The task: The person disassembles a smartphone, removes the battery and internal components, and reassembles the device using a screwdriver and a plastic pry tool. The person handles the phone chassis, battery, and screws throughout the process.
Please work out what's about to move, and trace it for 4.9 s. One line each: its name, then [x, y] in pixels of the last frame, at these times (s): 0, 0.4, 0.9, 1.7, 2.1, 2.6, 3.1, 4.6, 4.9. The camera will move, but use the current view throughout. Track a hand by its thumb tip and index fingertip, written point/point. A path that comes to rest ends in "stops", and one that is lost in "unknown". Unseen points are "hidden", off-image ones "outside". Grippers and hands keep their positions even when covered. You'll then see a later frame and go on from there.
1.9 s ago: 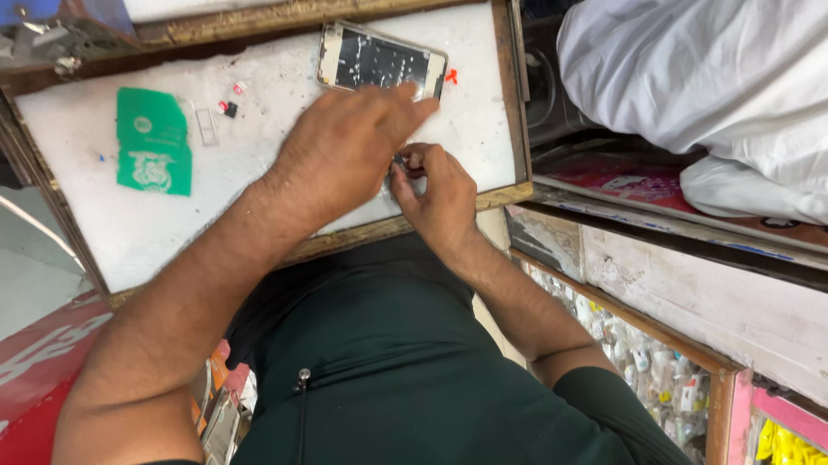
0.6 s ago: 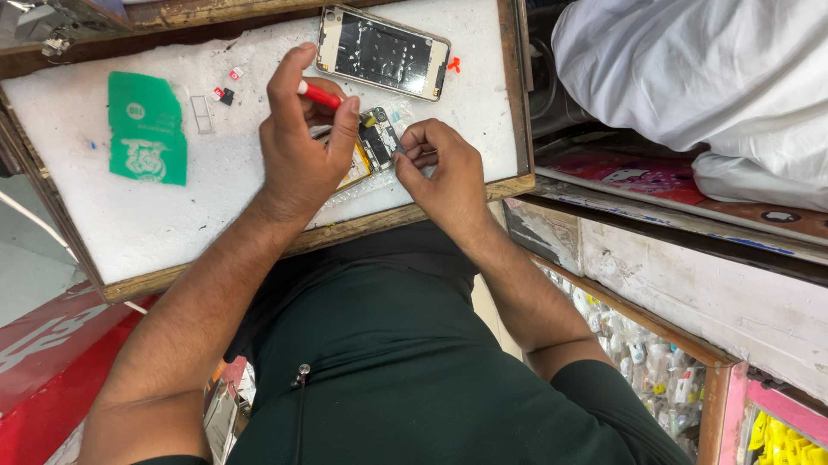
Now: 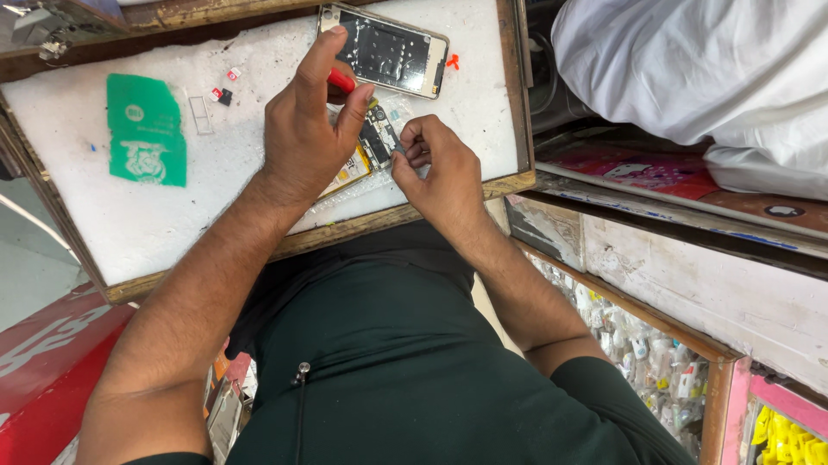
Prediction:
red-handled screwdriver: [342, 81] [294, 104] [321, 122] [323, 116] [314, 109] [276, 135] [309, 129] [331, 133] [312, 133]
white and yellow phone battery: [351, 165] [351, 165] [349, 151] [352, 151] [347, 150] [339, 152] stops
small metal shield plate: hidden hidden [389, 133] [394, 133] [410, 56] stops
left hand: [378, 80]/[344, 18] [315, 101]/[261, 54] [368, 189]/[340, 110] [370, 187]/[341, 111] [356, 160]/[341, 106] [313, 137]/[237, 78] [348, 135]/[263, 82] [360, 136]/[320, 86] [337, 134]/[286, 89]
right hand: [395, 155]/[406, 140] [389, 158]/[402, 141] [394, 154]/[395, 110] [402, 143]/[393, 105] [405, 55]/[409, 17] [434, 159]/[427, 148] [391, 148]/[391, 144] [392, 170]/[398, 162] [398, 170]/[395, 154]

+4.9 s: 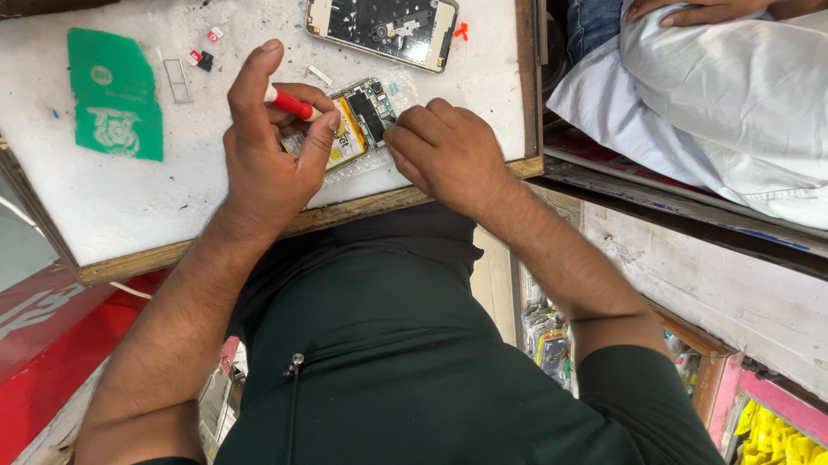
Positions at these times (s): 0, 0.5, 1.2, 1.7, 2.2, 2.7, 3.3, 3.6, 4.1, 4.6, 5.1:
red-handled screwdriver: [304, 111] [307, 107] [366, 101] [367, 108] hidden hidden [312, 88] [244, 111] [217, 119] [194, 114] [208, 120]
opened smartphone chassis: [339, 132] [343, 117] [349, 121] [350, 126] [363, 79] [367, 76] [339, 123] stops
left hand: [331, 113]/[275, 62] [337, 112]/[280, 56] [394, 108]/[361, 52] [396, 114]/[368, 59] [403, 124]/[450, 92] [393, 123]/[438, 84] [348, 97]/[298, 50] [276, 109]/[211, 73] [252, 114]/[170, 74] [228, 110]/[140, 68] [240, 120]/[155, 77]
right hand: [396, 152]/[393, 135] [423, 47]/[429, 38] [407, 113]/[395, 91] [413, 117]/[397, 104] [409, 120]/[407, 108] [413, 122]/[405, 108] [400, 135]/[404, 118] [402, 128]/[406, 118] [403, 120]/[408, 108] [420, 99]/[427, 89] [405, 127]/[406, 123]

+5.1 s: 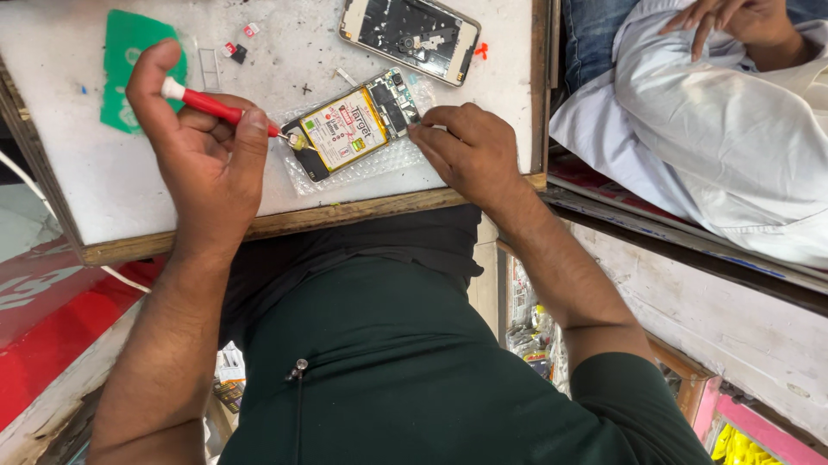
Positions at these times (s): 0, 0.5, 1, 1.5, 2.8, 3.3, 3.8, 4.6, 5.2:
red-handled screwdriver: [225, 112] [334, 128] [316, 143] [330, 104] [345, 85] [356, 105] [354, 102] [361, 100] [367, 98]
opened smartphone chassis: [352, 125] [352, 125] [354, 145] [359, 144] [372, 143] stops
white and yellow phone battery: [344, 130] [344, 130] [345, 150] stops
clear bubble wrap sheet: [369, 152] [369, 152] [365, 109] [392, 102] stops
left hand: [256, 116]/[179, 66] [353, 136]/[308, 70] [339, 155]/[301, 88] [354, 111]/[319, 54] [370, 107]/[393, 61] [372, 115]/[370, 58] [371, 111]/[367, 56] [368, 117]/[396, 82] [383, 106]/[372, 61]
right hand: [414, 136]/[416, 132] [434, 80]/[442, 72] [412, 125]/[399, 108] [401, 152]/[403, 115] [396, 147]/[398, 112] [396, 148]/[398, 114] [394, 149]/[397, 114] [398, 149]/[401, 108] [400, 149]/[403, 111]

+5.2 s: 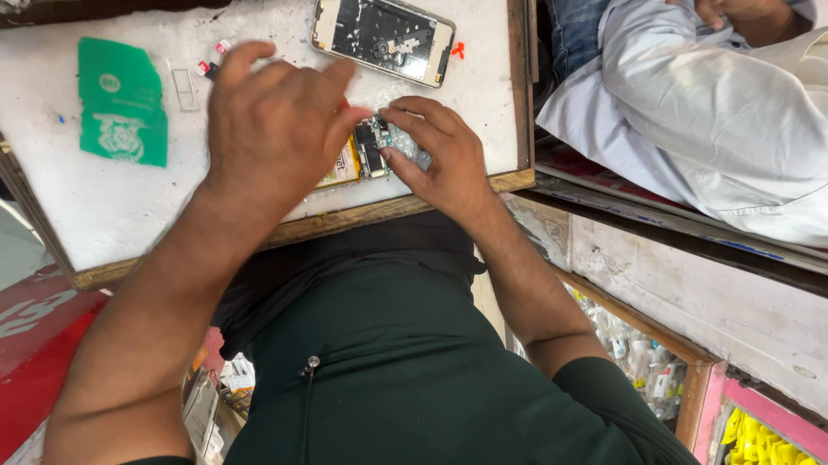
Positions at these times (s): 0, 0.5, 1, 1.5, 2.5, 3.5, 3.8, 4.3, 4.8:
red-handled screwdriver: [344, 105] [342, 101] [342, 101] [317, 102] [300, 99] [224, 109] [197, 116] [180, 122] [183, 133]
opened smartphone chassis: [352, 155] [347, 157] [348, 159] [334, 158] stops
left hand: [362, 112]/[345, 67] [366, 112]/[347, 68] [363, 110]/[346, 66] [349, 106]/[318, 64] [328, 103]/[290, 64] [252, 99]/[194, 79] [225, 106]/[163, 87] [202, 109]/[142, 94] [209, 124]/[148, 108]
right hand: [386, 153]/[385, 114] [384, 153]/[383, 116] [376, 147]/[376, 111] [388, 124]/[373, 97] [371, 131]/[368, 112] [379, 129]/[378, 121] [382, 127]/[377, 118] [371, 115]/[365, 99] [378, 157]/[378, 137]

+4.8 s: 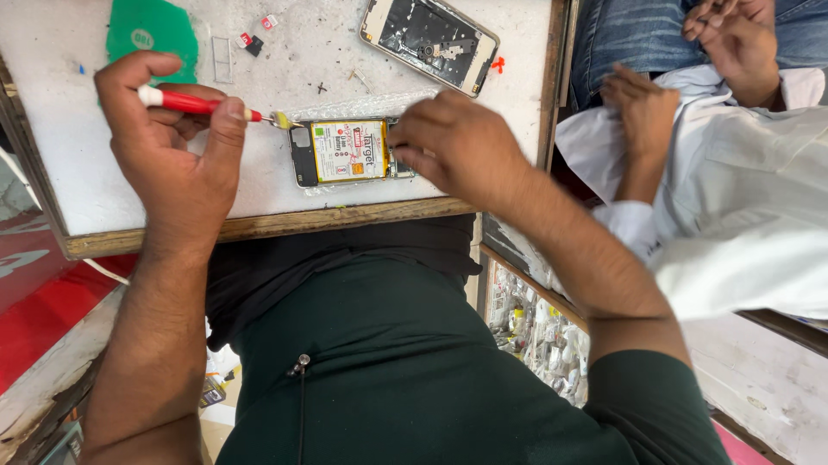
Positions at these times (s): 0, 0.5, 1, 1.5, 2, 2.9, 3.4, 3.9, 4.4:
red-handled screwdriver: [207, 107] [348, 147] [337, 138] [347, 135] [345, 137] [299, 122] [269, 131] [277, 129] [270, 132]
left hand: [235, 101]/[176, 76] [372, 157]/[348, 113] [359, 147]/[330, 100] [372, 146]/[349, 97] [369, 144]/[346, 97] [327, 122]/[283, 85] [299, 128]/[246, 96] [305, 129]/[254, 97] [295, 126]/[244, 97]
right hand: [397, 159]/[400, 139] [408, 175]/[398, 157] [400, 179]/[396, 156] [397, 177]/[393, 158] [399, 177]/[396, 158] [400, 188]/[389, 166] [404, 185]/[395, 170] [404, 194]/[396, 181] [395, 185]/[397, 176]

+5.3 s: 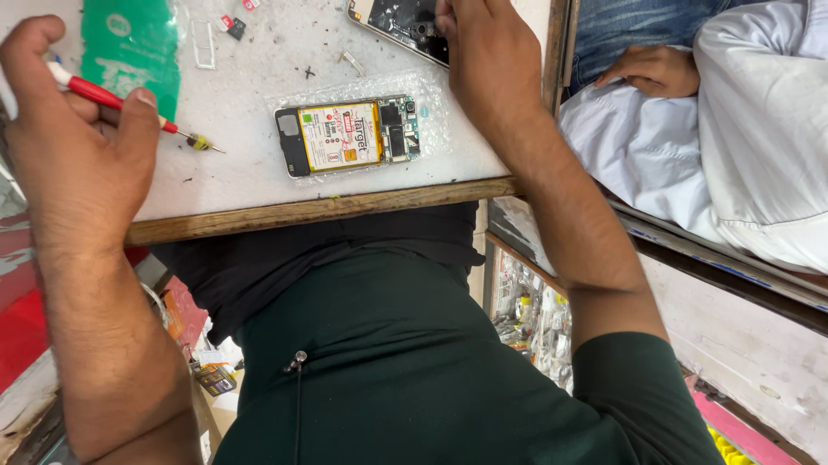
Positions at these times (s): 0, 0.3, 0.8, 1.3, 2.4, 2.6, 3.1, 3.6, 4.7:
opened smartphone chassis: [348, 134] [348, 134] [358, 138] [378, 105] [381, 106] [382, 93] [380, 66] [427, 85] [394, 130]
white and yellow phone battery: [339, 136] [339, 136] [359, 140] [380, 131] [389, 131] [386, 121] [330, 122] [80, 142] [79, 159]
left hand: [133, 110]/[58, 42] [288, 136]/[264, 75] [355, 172]/[350, 101] [369, 114]/[364, 92] [380, 93]/[373, 75] [356, 139]/[322, 64] [367, 148]/[293, 54] [133, 171]/[35, 102] [390, 126]/[385, 114]
right hand: [445, 20]/[448, 11] [446, 19]/[451, 8] [485, 117]/[486, 109] [449, 40]/outside [451, 19]/outside [449, 32]/outside [388, 36]/outside [519, 21]/outside [463, 63]/[377, 12]

